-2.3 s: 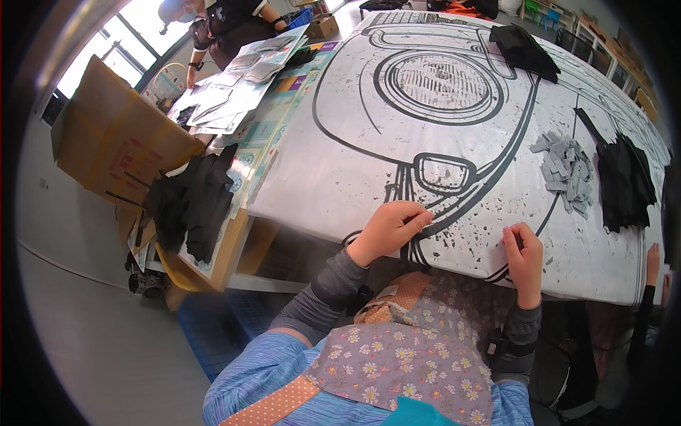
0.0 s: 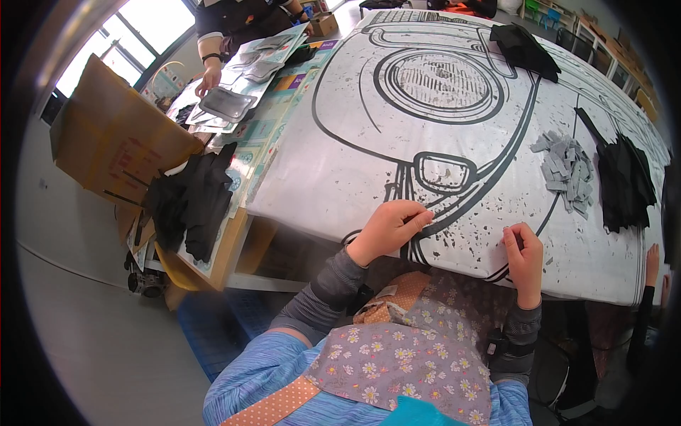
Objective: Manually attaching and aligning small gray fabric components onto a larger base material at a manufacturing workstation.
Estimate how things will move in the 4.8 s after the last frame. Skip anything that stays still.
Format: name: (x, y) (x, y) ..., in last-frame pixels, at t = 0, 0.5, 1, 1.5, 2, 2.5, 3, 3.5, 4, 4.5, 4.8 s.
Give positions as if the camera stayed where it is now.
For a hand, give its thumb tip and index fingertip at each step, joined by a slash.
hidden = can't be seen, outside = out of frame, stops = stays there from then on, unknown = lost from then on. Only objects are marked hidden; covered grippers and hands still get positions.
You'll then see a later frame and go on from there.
teal and white printed board with gray fabric pads: (247, 78) (247, 78) (247, 78) (247, 78) (247, 78) (248, 69) (255, 62) (264, 58) (261, 56) (263, 59) (263, 61)

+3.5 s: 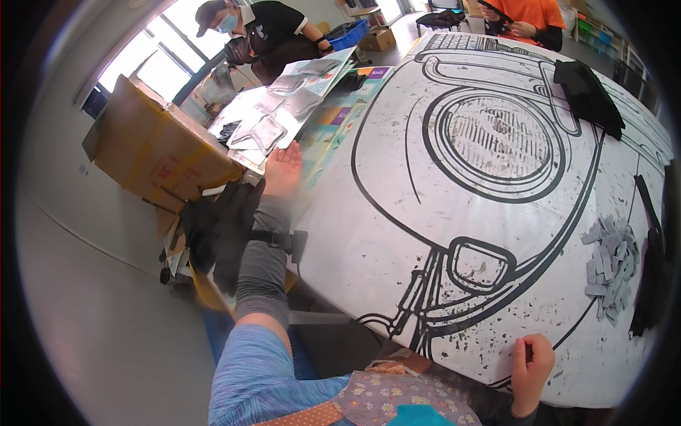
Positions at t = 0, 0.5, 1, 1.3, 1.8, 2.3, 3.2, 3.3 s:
teal and white printed board with gray fabric pads: (291, 106) (290, 100) (292, 104) (293, 105) (283, 101) (289, 106) (452, 270) (447, 268)
left hand: (276, 147)/(285, 144) (277, 132)/(285, 129) (281, 134)/(283, 130) (281, 137)/(283, 132) (270, 138)/(272, 134) (266, 158)/(272, 150) (307, 203)/(319, 191) (312, 195)/(322, 186)
right hand: (522, 341)/(525, 347) (520, 344)/(523, 349) (518, 342)/(522, 348) (518, 344)/(522, 349) (517, 341)/(521, 346) (516, 343)/(520, 347) (547, 355)/(547, 355) (544, 356)/(544, 355)

